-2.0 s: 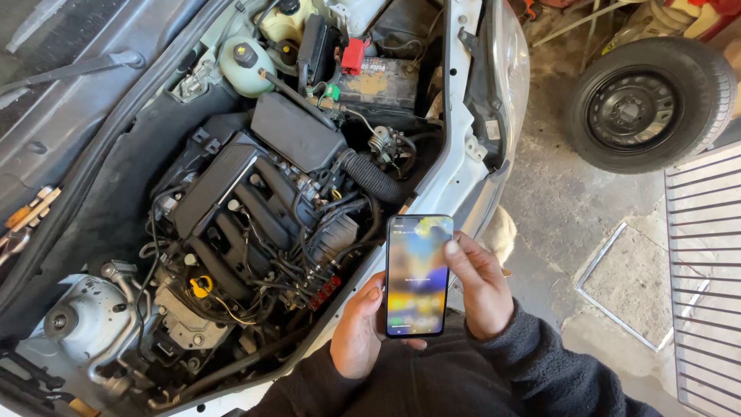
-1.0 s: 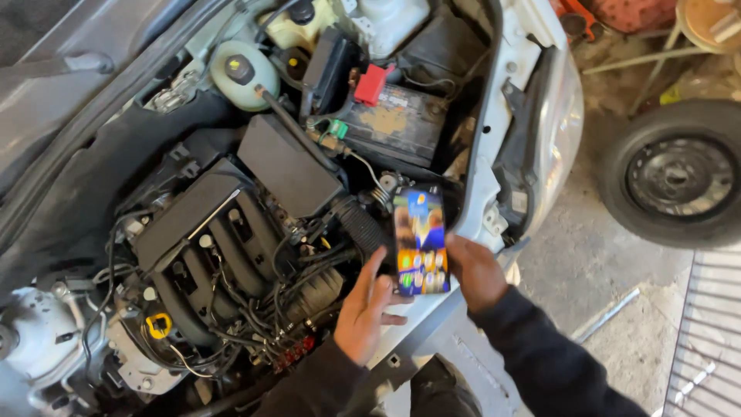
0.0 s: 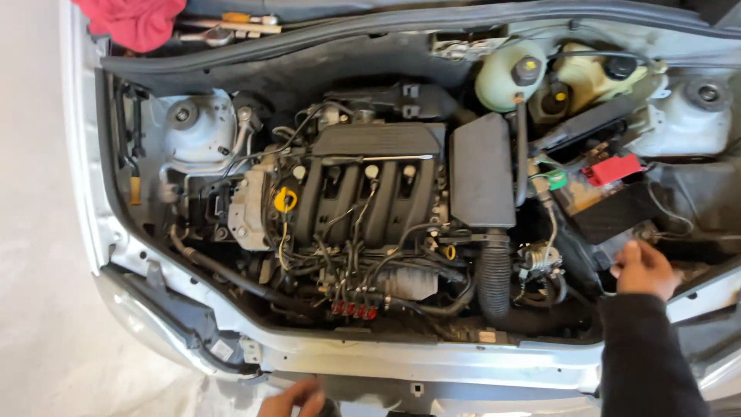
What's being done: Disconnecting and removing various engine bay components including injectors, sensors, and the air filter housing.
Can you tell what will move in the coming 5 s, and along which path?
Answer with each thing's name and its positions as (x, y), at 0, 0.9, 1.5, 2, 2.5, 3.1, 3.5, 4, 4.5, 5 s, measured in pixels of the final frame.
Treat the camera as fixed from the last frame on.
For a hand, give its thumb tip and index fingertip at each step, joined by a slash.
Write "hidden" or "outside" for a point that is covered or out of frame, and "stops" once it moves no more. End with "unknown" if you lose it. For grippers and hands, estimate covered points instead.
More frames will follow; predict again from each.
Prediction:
injector rail with red injectors: (354, 307) (350, 304) (359, 310) (373, 270) (374, 267) (375, 271) (380, 275) (392, 282) (370, 282) (370, 304)
right hand: (628, 245)/(630, 243) (375, 322)/(390, 305) (376, 316)/(394, 292) (387, 276)/(407, 263) (412, 279)/(421, 268) (414, 281)/(429, 298) (418, 286)/(425, 308) (431, 294)/(431, 311) (412, 289)/(426, 306) (400, 303)/(413, 313)

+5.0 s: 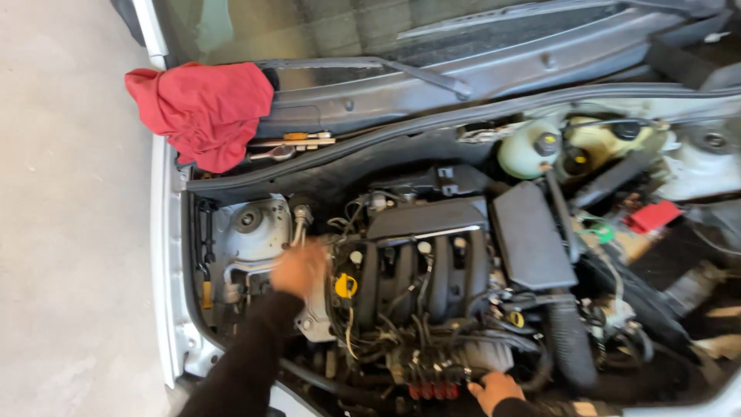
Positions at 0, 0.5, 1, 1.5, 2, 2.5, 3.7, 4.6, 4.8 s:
injector rail with red injectors: (434, 386) (438, 386) (445, 347) (445, 349) (449, 342) (436, 370) (448, 379) (443, 379) (444, 387)
large ratchet with orange and black handle: (264, 156) (271, 153) (253, 142) (315, 254) (324, 386) (330, 347) (301, 356) (313, 343) (296, 356)
left hand: (321, 255)/(315, 259) (258, 167)/(267, 151) (249, 153)/(254, 144) (316, 265)/(313, 254) (338, 389)/(327, 382) (346, 346)/(338, 341) (321, 356)/(316, 360) (329, 340)/(318, 334) (309, 354)/(302, 344)
right hand: (467, 380)/(482, 390) (471, 367)/(469, 372) (487, 346)/(477, 343) (486, 348)/(474, 349) (490, 342)/(479, 339) (480, 357)/(472, 361) (492, 360)/(487, 366) (484, 358)/(482, 366) (474, 363)/(478, 379)

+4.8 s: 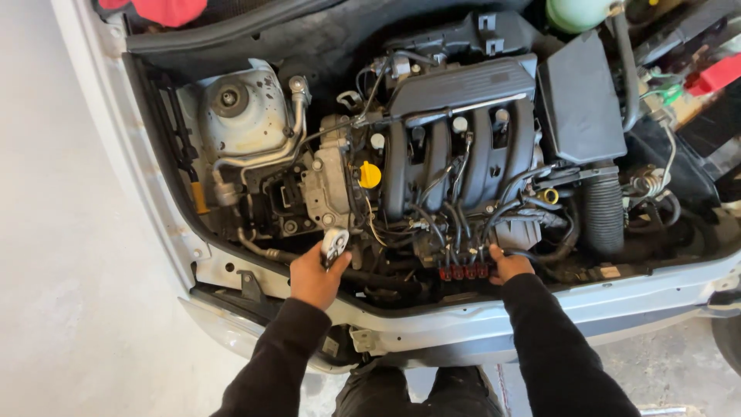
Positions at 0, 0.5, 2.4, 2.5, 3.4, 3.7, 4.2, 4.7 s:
large ratchet with orange and black handle: (329, 256) (280, 187) (233, 3) stops
flathead screwdriver with black handle: (463, 109) (463, 109) (463, 109) (463, 109) (463, 109) (467, 106) (397, 107) (412, 105)
thin black vacuum hose: (330, 130) (330, 130) (360, 108) (361, 112) (363, 113) (374, 91) (369, 94) (364, 100)
left hand: (348, 253)/(335, 243) (278, 189)/(270, 163) (413, 48)/(412, 41) (423, 56)/(419, 49) (424, 59)/(420, 57) (453, 120)/(447, 100) (389, 122)/(380, 113) (403, 122)/(394, 113)
right hand: (495, 244)/(495, 257) (506, 252)/(521, 261) unknown

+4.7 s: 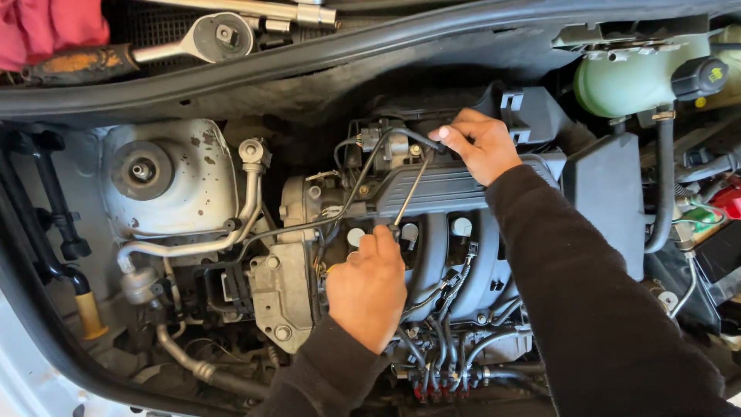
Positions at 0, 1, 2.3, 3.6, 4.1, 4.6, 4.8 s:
flathead screwdriver with black handle: (404, 205) (405, 261) (31, 217) (48, 228) (50, 226) (42, 220) (29, 226)
thin black vacuum hose: (343, 213) (340, 232) outside (92, 166) (160, 148) (187, 174) (204, 181)
left hand: (394, 253)/(383, 238) (370, 318)/(362, 298) outside outside outside outside outside
right hand: (440, 133)/(435, 134) (430, 155)/(443, 142) outside/(26, 44) (96, 192)/(112, 185) (116, 168)/(125, 156) (197, 193)/(207, 172) (195, 203)/(205, 183)

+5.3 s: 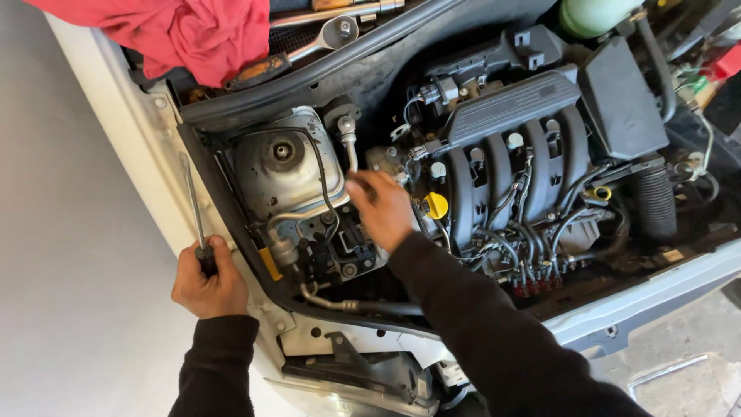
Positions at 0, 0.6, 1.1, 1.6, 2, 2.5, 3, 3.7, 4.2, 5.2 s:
flathead screwdriver with black handle: (197, 217) (324, 1) (328, 17) (328, 17) (328, 17) (328, 17) (328, 17) (328, 17) (334, 13) (501, 101)
left hand: (216, 236)/(212, 240) (323, 15)/outside (428, 143)/(406, 152) (424, 143)/(412, 150) (424, 143)/(418, 144) (423, 144)/(414, 152) (422, 125)/(414, 130) (438, 97)/(429, 79) (301, 27)/(296, 13) (423, 108)/(412, 98)
right hand: (346, 186)/(352, 173) (444, 243)/(442, 235) (431, 155)/(435, 131) (430, 155)/(431, 136) (429, 157)/(431, 137) (430, 158)/(431, 138) (436, 143)/(436, 131) (436, 138)/(436, 124) (439, 139)/(436, 126) (525, 103)/(521, 80)

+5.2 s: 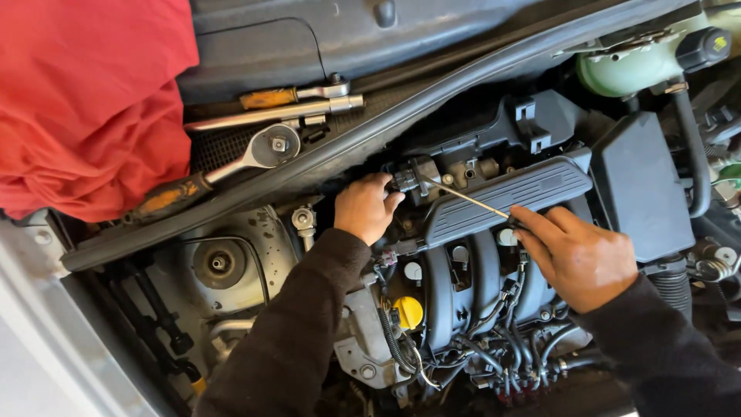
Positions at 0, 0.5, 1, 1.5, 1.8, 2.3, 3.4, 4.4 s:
flathead screwdriver with black handle: (492, 211) (488, 188) (489, 176) (494, 141) (497, 148) (456, 186) (527, 384) (525, 360)
wiring harness with yellow-tipped connector: (399, 182) (398, 182) (399, 186) (403, 186) (401, 186) (387, 179) (345, 368) outside
left hand: (401, 194)/(389, 178) (408, 194)/(388, 180) (403, 176)/(393, 190) (403, 176)/(397, 188) (398, 176)/(396, 196) (375, 177)/(378, 197) outside/(358, 413) outside
right hand: (519, 236)/(516, 206) (519, 215)/(501, 178) (536, 191)/(505, 162) (527, 144)/(502, 125) (529, 155)/(504, 135) (488, 181)/(469, 162) outside (474, 396)/(481, 401)

